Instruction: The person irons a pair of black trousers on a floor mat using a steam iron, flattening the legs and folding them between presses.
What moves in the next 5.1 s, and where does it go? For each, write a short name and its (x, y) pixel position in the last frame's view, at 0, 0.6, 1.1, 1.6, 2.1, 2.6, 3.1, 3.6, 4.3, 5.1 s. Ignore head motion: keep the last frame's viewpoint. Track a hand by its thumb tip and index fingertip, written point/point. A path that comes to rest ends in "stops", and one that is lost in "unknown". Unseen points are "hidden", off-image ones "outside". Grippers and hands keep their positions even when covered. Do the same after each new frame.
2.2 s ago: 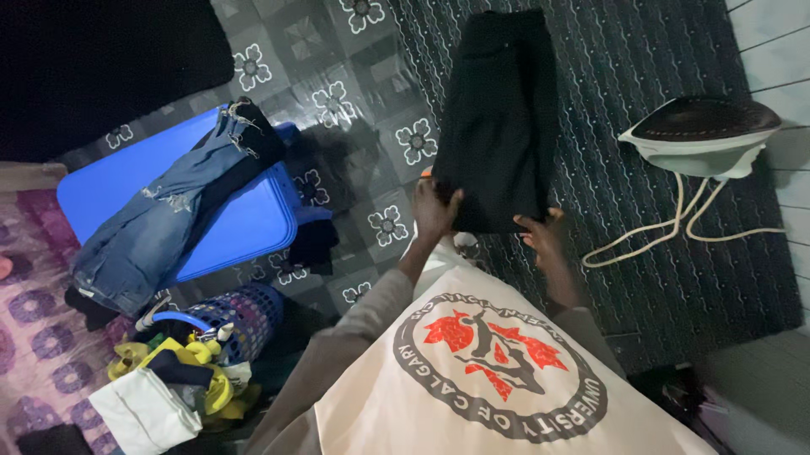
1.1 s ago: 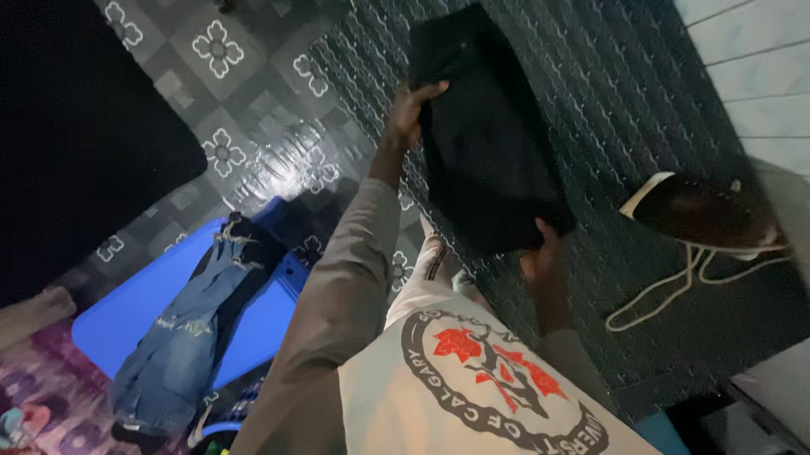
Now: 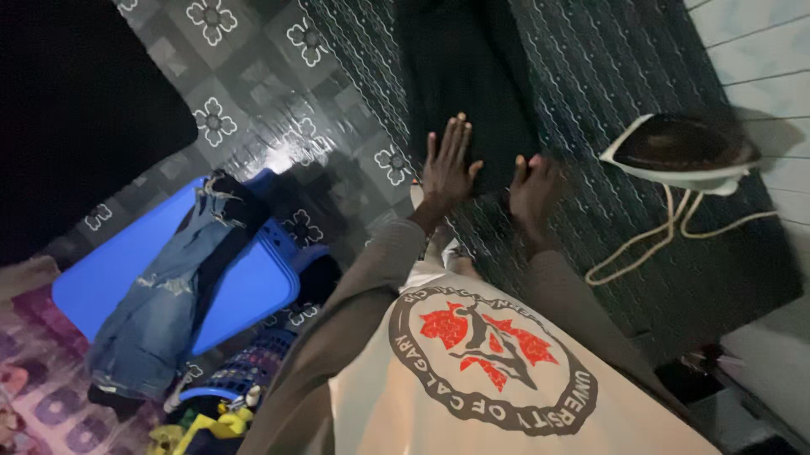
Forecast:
black trousers: (466, 82) (450, 92) (435, 113) (445, 116) (434, 129) (430, 128) (433, 119) (427, 77) stops
white steam iron: (681, 152) (681, 152) (584, 171) (404, 253) (397, 268) (398, 270) (413, 240) (427, 207) (458, 206) (474, 188)
left hand: (482, 166)/(467, 126) (442, 172)/(421, 165) (431, 178)/(423, 178) (436, 215)/(438, 214) (430, 220)/(436, 223) (431, 216)/(429, 218) (437, 228)/(432, 236) (437, 170)/(423, 139) (438, 148)/(428, 115) (445, 162)/(434, 130)
right hand: (525, 162)/(534, 172) (639, 142)/(704, 116) (610, 151)/(651, 118) (451, 180)/(465, 146) (450, 205)/(462, 173) (454, 214)/(467, 185) (447, 193)/(459, 163) (458, 166)/(475, 135) (476, 183)/(501, 154) (481, 165)/(501, 134)

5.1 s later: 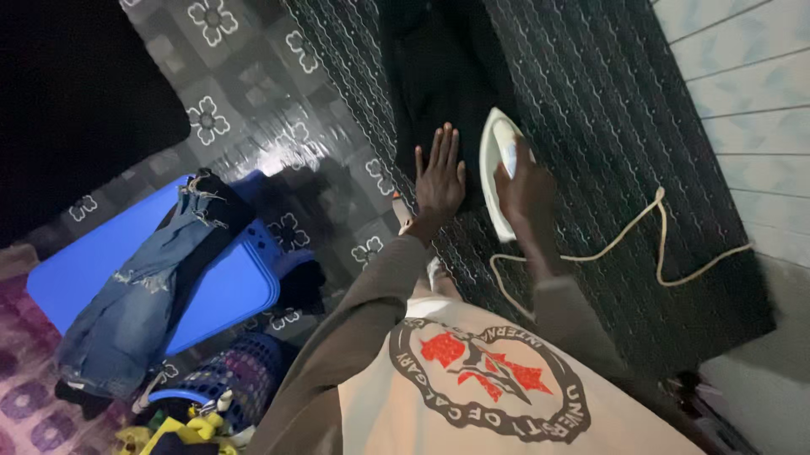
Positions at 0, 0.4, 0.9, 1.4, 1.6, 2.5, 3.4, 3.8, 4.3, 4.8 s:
black trousers: (445, 86) (445, 86) (445, 86) (445, 86) (445, 86) (445, 86) (445, 86) (445, 86) (445, 86) (474, 125)
white steam iron: (504, 172) (523, 183) (534, 163) (568, 142) (598, 147) (612, 177) (712, 108) (686, 98) (684, 163) (672, 197)
left hand: (462, 167)/(454, 136) (465, 157)/(457, 126) (464, 159)/(456, 128) (491, 124)/(491, 89) (507, 110)/(507, 73) (532, 103)/(541, 62) (516, 170)/(507, 131) (503, 196)/(494, 160) (496, 206)/(500, 172) (505, 227)/(503, 202)
right hand: (499, 170)/(520, 141) (506, 178)/(532, 151) (511, 156)/(537, 134) (509, 149)/(544, 134) (514, 142)/(556, 129) (528, 142)/(566, 138) (647, 140)/(690, 121) (639, 140)/(674, 120) (632, 168)/(671, 155) (540, 208)/(539, 208)

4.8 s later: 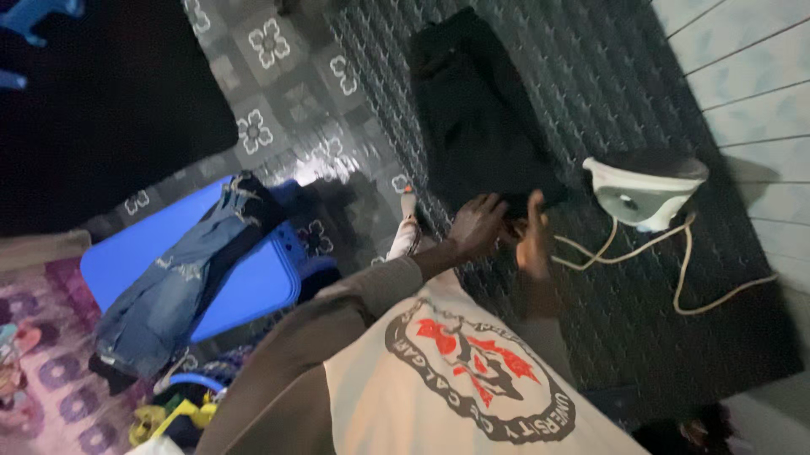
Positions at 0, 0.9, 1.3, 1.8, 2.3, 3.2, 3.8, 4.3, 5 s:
black trousers: (481, 120) (506, 131) (502, 132) (489, 121) (488, 126) (490, 110) (501, 121) (483, 125) (483, 125)
white steam iron: (645, 187) (645, 187) (645, 187) (645, 187) (645, 187) (645, 187) (645, 187) (645, 187) (549, 218)
left hand: (500, 227)/(501, 204) (455, 127)/(477, 135) (490, 141)/(479, 126) (467, 103)/(465, 91) (467, 101)/(462, 96) (486, 124)/(465, 88) (489, 125)/(469, 90) (471, 198)/(455, 190) (426, 163)/(418, 159)
right hand: (534, 214)/(534, 219) (501, 153)/(530, 134) (508, 128)/(537, 106) (499, 108)/(518, 81) (497, 112)/(515, 89) (491, 122)/(514, 100) (529, 128)/(549, 116) (630, 221)/(670, 227) (557, 216)/(575, 217)

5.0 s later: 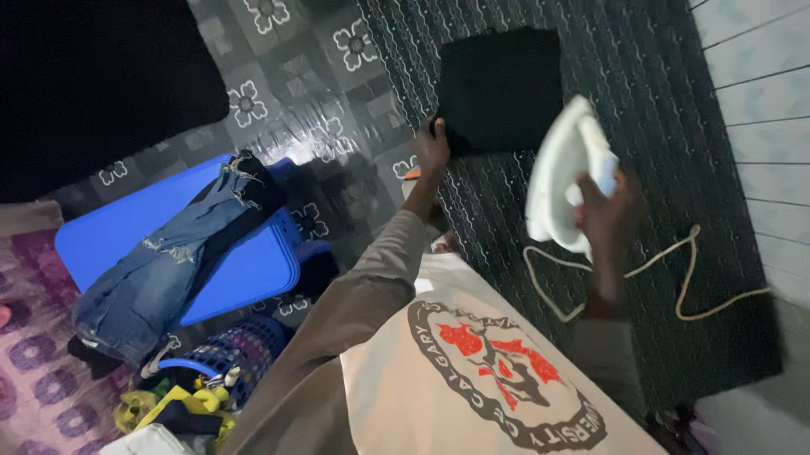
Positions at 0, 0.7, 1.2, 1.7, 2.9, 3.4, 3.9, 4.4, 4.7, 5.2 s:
black trousers: (499, 92) (495, 112) (480, 102) (478, 101) (480, 63) (476, 68) (477, 72) (474, 75) (479, 67) (486, 86)
white steam iron: (572, 174) (457, 109) (449, 91) (463, 144) (480, 128) (495, 56) (483, 72) (509, 69) (492, 117) (453, 58)
left hand: (440, 118)/(430, 114) (452, 93)/(438, 98) (442, 95)/(434, 99) (439, 92)/(427, 88) (473, 54)/(465, 12) (465, 67)/(421, 54) (454, 72)/(418, 68) (447, 69)/(414, 61) (446, 64)/(413, 57) (426, 98)/(412, 108)
right hand: (577, 174)/(596, 175) (464, 107)/(490, 85) (459, 112)/(484, 96) (474, 156)/(499, 143) (488, 132)/(514, 122) (497, 57)/(529, 44) (483, 72)/(511, 50) (516, 67)/(544, 56) (496, 122)/(519, 106) (456, 57)/(484, 36)

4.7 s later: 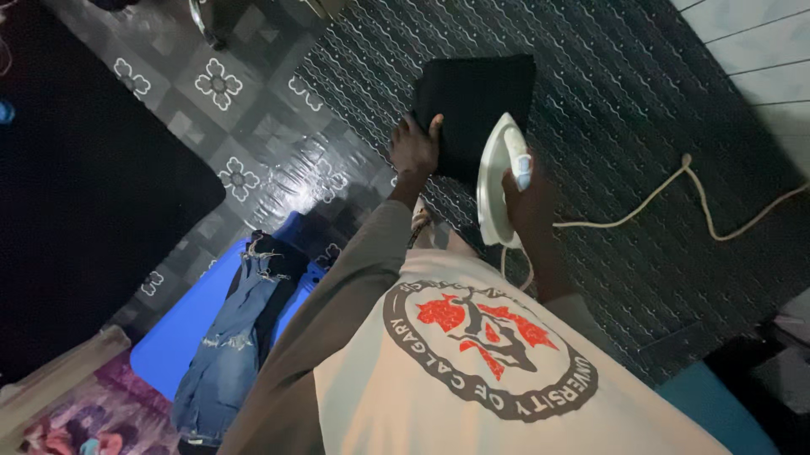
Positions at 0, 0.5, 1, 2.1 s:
black trousers: (473, 114) (485, 130) (480, 131) (470, 136)
white steam iron: (504, 179) (455, 130) (444, 151) (500, 150)
left hand: (440, 118)/(406, 116) (427, 154)/(416, 164) (423, 155)/(414, 154) (462, 151)/(459, 117)
right hand: (505, 170)/(525, 149) (451, 118)/(474, 92) (443, 146)/(462, 119) (502, 145)/(518, 128)

